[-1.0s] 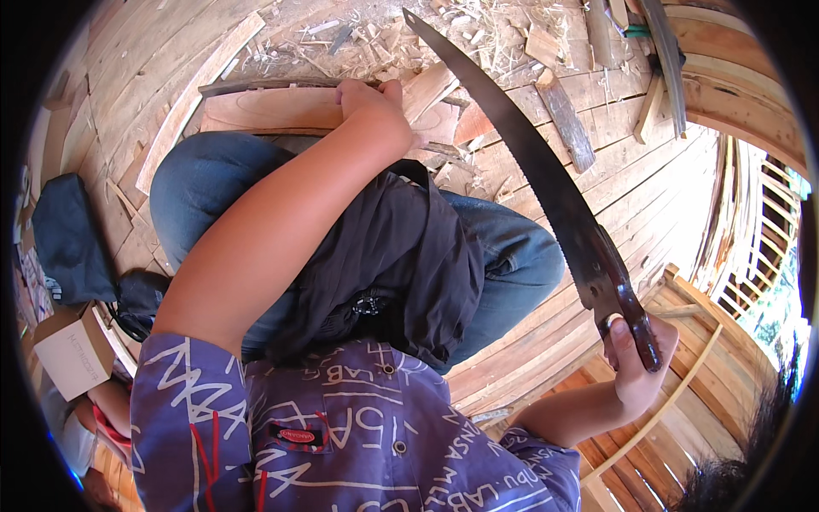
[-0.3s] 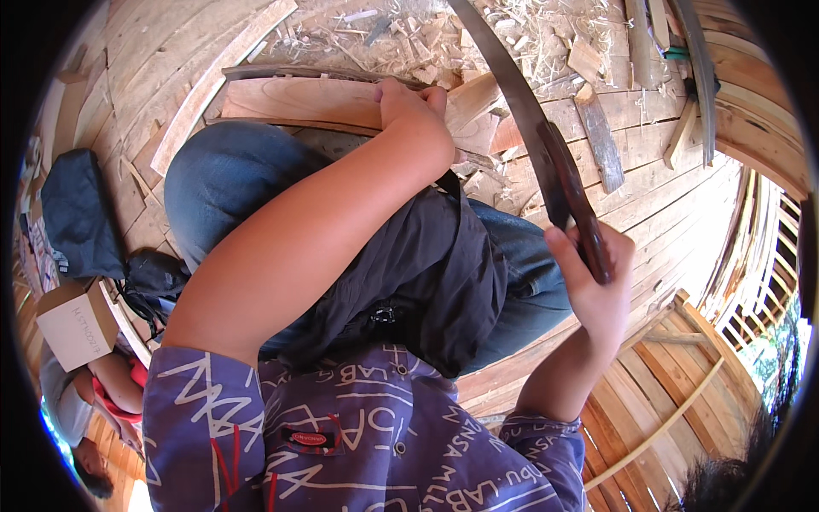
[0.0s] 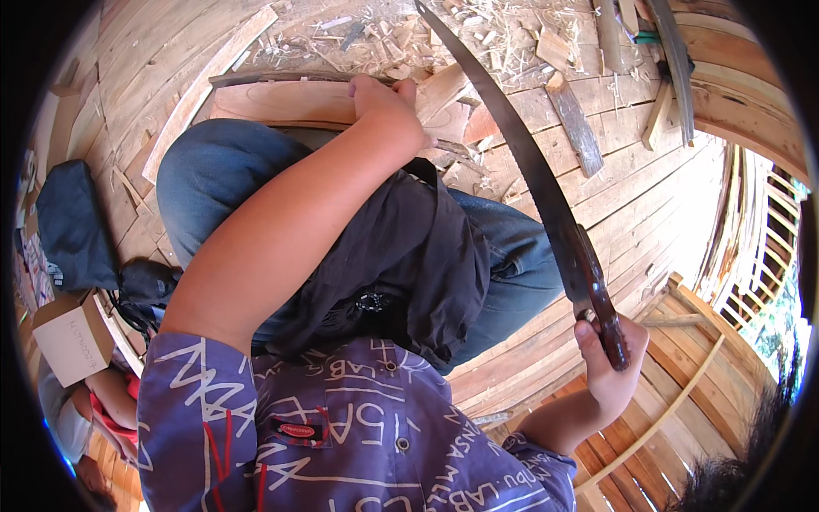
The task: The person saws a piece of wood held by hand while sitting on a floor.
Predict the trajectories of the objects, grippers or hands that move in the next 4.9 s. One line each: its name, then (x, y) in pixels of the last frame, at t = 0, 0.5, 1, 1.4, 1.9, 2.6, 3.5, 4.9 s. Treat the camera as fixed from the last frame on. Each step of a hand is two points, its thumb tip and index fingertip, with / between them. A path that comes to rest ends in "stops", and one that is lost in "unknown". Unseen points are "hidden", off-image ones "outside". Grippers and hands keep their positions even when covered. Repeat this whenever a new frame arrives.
curved hand saw with dark brown handle: (550, 205) (539, 176) (502, 110) (556, 204) (551, 168) (535, 172) (537, 148) (537, 145)
right hand: (577, 321)/(591, 344) (574, 285)/(587, 314) (523, 177)/(545, 203) (593, 337)/(596, 351) (593, 267)/(604, 296) (579, 298)/(587, 322) (580, 250)/(594, 281) (586, 252)/(597, 284)

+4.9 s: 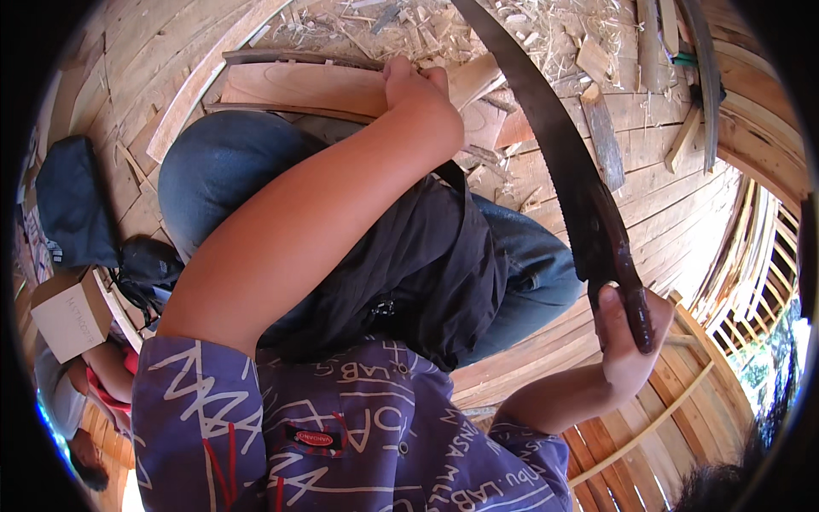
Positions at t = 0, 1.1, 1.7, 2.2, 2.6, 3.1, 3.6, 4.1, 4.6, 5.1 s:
curved hand saw with dark brown handle: (573, 173) (561, 186) (585, 243) (574, 213) (557, 174) (585, 237) (552, 160) (552, 173) (553, 176) (553, 183)
short pale piece of wood: (466, 82) (462, 89) (465, 85) (463, 86) (459, 81) (469, 86) (458, 76) (480, 100) (473, 89) (462, 86)
left hand: (454, 145)/(417, 85) (420, 119)/(417, 85) (419, 117)/(420, 85) (423, 113)/(421, 85) (414, 109)/(412, 77) (420, 112)/(420, 83) (420, 111)/(415, 76) (424, 133)/(429, 91) (432, 121)/(428, 85) (420, 114)/(415, 80)
right hand: (605, 291)/(609, 321) (582, 306)/(589, 332) (603, 409)/(601, 419) (593, 357)/(598, 374) (582, 290)/(587, 312) (598, 399)/(599, 408) (570, 253)/(579, 281) (560, 297)/(568, 316) (562, 275)/(569, 308) (559, 274)/(572, 304)

